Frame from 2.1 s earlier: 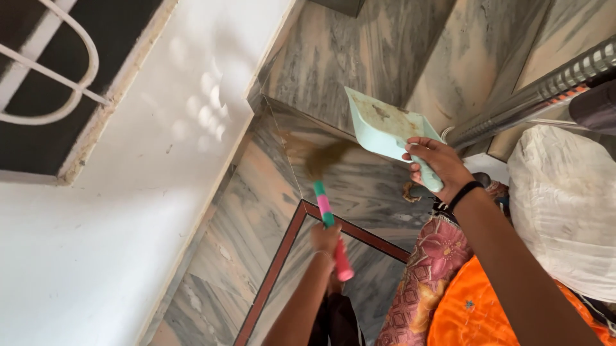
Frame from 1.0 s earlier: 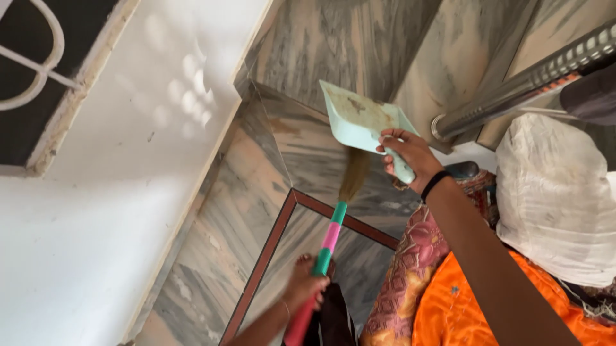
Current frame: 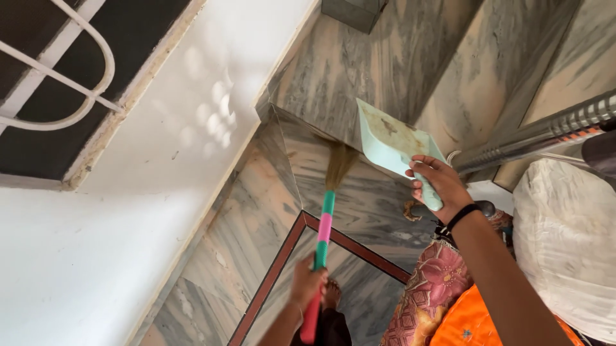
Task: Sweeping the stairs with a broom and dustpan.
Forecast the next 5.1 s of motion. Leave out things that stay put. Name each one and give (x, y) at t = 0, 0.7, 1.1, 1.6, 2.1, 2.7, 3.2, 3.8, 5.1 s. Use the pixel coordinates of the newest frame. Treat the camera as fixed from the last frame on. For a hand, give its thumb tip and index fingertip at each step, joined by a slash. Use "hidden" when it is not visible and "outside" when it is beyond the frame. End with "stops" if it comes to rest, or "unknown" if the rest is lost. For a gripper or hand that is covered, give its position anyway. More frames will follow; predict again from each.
grass broom with pink and green handle: (328, 210) (341, 217) (359, 238) (277, 172) (310, 169) (342, 148) (317, 163) (288, 210) (286, 203)
mint green plastic dustpan: (399, 146) (401, 141) (399, 138) (392, 121) (343, 77) (313, 63) (308, 68) (304, 82) (285, 72)
left hand: (324, 272)/(317, 249) (333, 266)/(334, 252) (333, 283)/(327, 259) (306, 207)/(305, 205) (358, 210)/(349, 202) (378, 193)/(360, 186) (358, 192)/(341, 191) (336, 212)/(331, 213) (337, 196)/(331, 198)
right hand: (413, 166)/(415, 161) (422, 160)/(423, 155) (419, 156)/(420, 152) (414, 140)/(415, 135) (368, 88)/(368, 87) (335, 66)/(334, 64) (331, 71)/(329, 69) (327, 81)/(325, 79) (308, 68)/(307, 65)

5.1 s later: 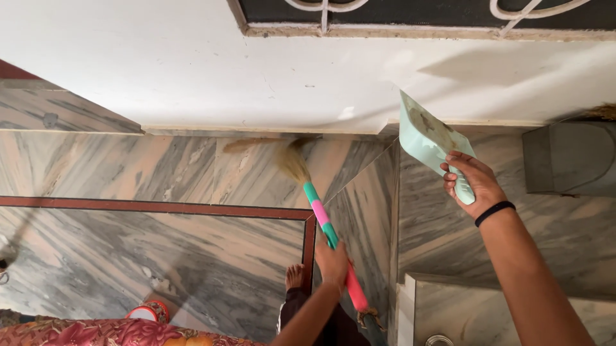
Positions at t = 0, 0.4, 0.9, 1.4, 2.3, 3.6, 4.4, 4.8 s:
grass broom with pink and green handle: (314, 199) (333, 188) (277, 212) (255, 241) (378, 211) (319, 249) (302, 264) (297, 197)
mint green plastic dustpan: (433, 139) (421, 139) (405, 137) (411, 133) (454, 133) (276, 199) (229, 211) (165, 270)
left hand: (342, 242)/(338, 236) (319, 250)/(316, 247) (300, 285)/(293, 266) (284, 274)/(280, 270) (385, 263)/(381, 260) (311, 224)/(322, 236) (291, 238)/(306, 237) (225, 258)/(242, 248)
right hand: (449, 159)/(451, 156) (439, 160)/(440, 156) (420, 152)/(422, 151) (428, 153)/(430, 150) (472, 153)/(474, 150) (323, 222)/(323, 183) (289, 227)/(283, 243) (292, 223)/(284, 235)

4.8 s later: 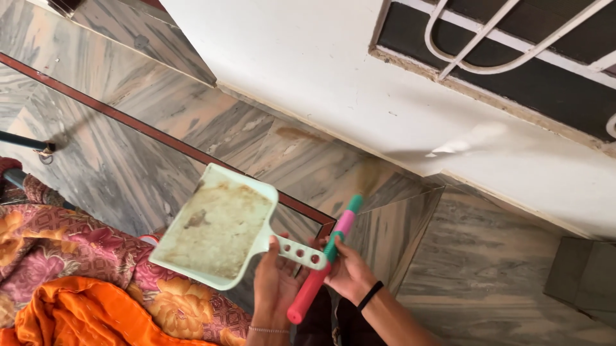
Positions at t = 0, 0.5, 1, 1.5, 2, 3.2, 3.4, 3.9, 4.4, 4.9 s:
grass broom with pink and green handle: (350, 213) (347, 200) (281, 163) (286, 186) (233, 166) (251, 204) (246, 195) (290, 213) (230, 194) (227, 161)
mint green plastic dustpan: (219, 228) (228, 225) (210, 218) (208, 224) (206, 210) (230, 147) (228, 143) (272, 91) (249, 85) (229, 82)
left hand: (273, 241)/(288, 238) (257, 243)/(272, 242) (240, 236)/(256, 235) (241, 239)/(257, 237) (237, 233)/(256, 232) (263, 204)/(270, 196) (254, 195)/(259, 190) (273, 286)/(269, 271) (244, 234)/(242, 230) (246, 226)/(233, 209)
right hand: (336, 234)/(326, 242) (337, 223)/(339, 227) (298, 190)/(300, 190) (288, 240)/(291, 227) (266, 196)/(264, 199) (257, 226)/(259, 224) (258, 208)/(255, 205) (288, 144)/(279, 147) (281, 119)/(275, 136) (264, 94)/(263, 114)

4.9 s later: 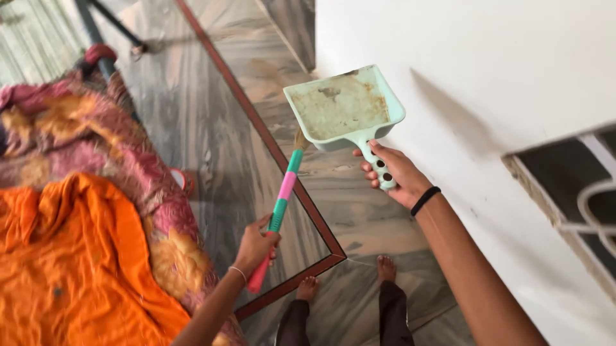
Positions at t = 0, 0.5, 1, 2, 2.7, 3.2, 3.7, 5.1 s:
grass broom with pink and green handle: (293, 168) (275, 262) (334, 198) (323, 214) (281, 302) (264, 189) (312, 180) (223, 96)
mint green plastic dustpan: (346, 111) (326, 100) (319, 110) (325, 115) (309, 121) (318, 106) (327, 87) (287, 19)
left hand: (277, 240)/(272, 214) (342, 295)/(327, 286) (377, 207)/(371, 208) (367, 208)/(360, 212) (311, 286)/(311, 288) (313, 207)/(313, 212) (353, 189)/(353, 191) (208, 150)/(213, 138)
right hand: (372, 143)/(357, 157) (353, 118)/(345, 136) (351, 122)/(343, 142) (352, 120)/(347, 138) (338, 128)/(334, 145) (346, 116)/(339, 133) (357, 101)/(350, 118) (310, 34)/(301, 53)

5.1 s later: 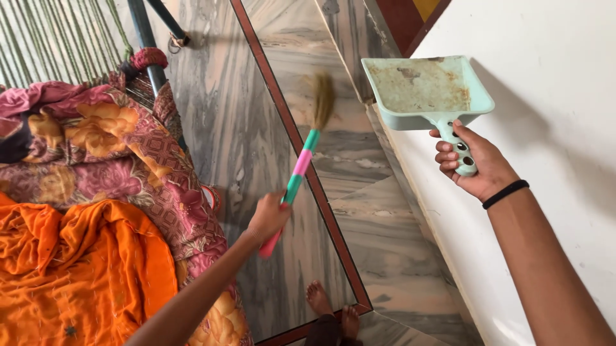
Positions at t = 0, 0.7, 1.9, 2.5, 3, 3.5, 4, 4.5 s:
grass broom with pink and green handle: (309, 147) (284, 103) (256, 41) (278, 247) (279, 82) (309, 117) (293, 63) (213, 113)
mint green plastic dustpan: (427, 94) (405, 29) outside outside outside outside outside outside
left hand: (286, 208)/(289, 191) (285, 152)/(281, 144) (260, 109)/(250, 99) (285, 242)/(282, 242) (313, 84)/(311, 89) (375, 108)/(365, 113) (332, 78)/(332, 81) (258, 130)/(259, 134)
right hand: (455, 121)/(435, 136) (439, 50)/(422, 70) (396, 15)/(384, 33) outside/(364, 10) outside/(369, 12) outside outside outside

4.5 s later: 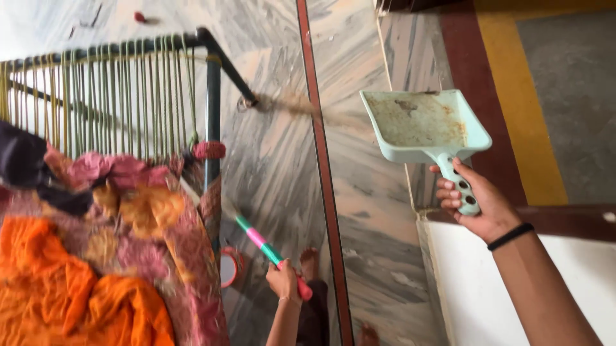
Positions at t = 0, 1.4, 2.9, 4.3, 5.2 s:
grass broom with pink and green handle: (248, 229) (267, 80) (359, 130) (387, 46) (370, 118)
mint green plastic dustpan: (425, 128) (404, 46) outside outside outside
left hand: (287, 258)/(287, 260) (270, 141)/(268, 147) (345, 162)/(344, 162) (377, 117)/(369, 96) (307, 141)/(317, 137)
right hand: (455, 161)/(435, 172) (429, 78)/(409, 91) (498, 15)/(471, 34) outside outside

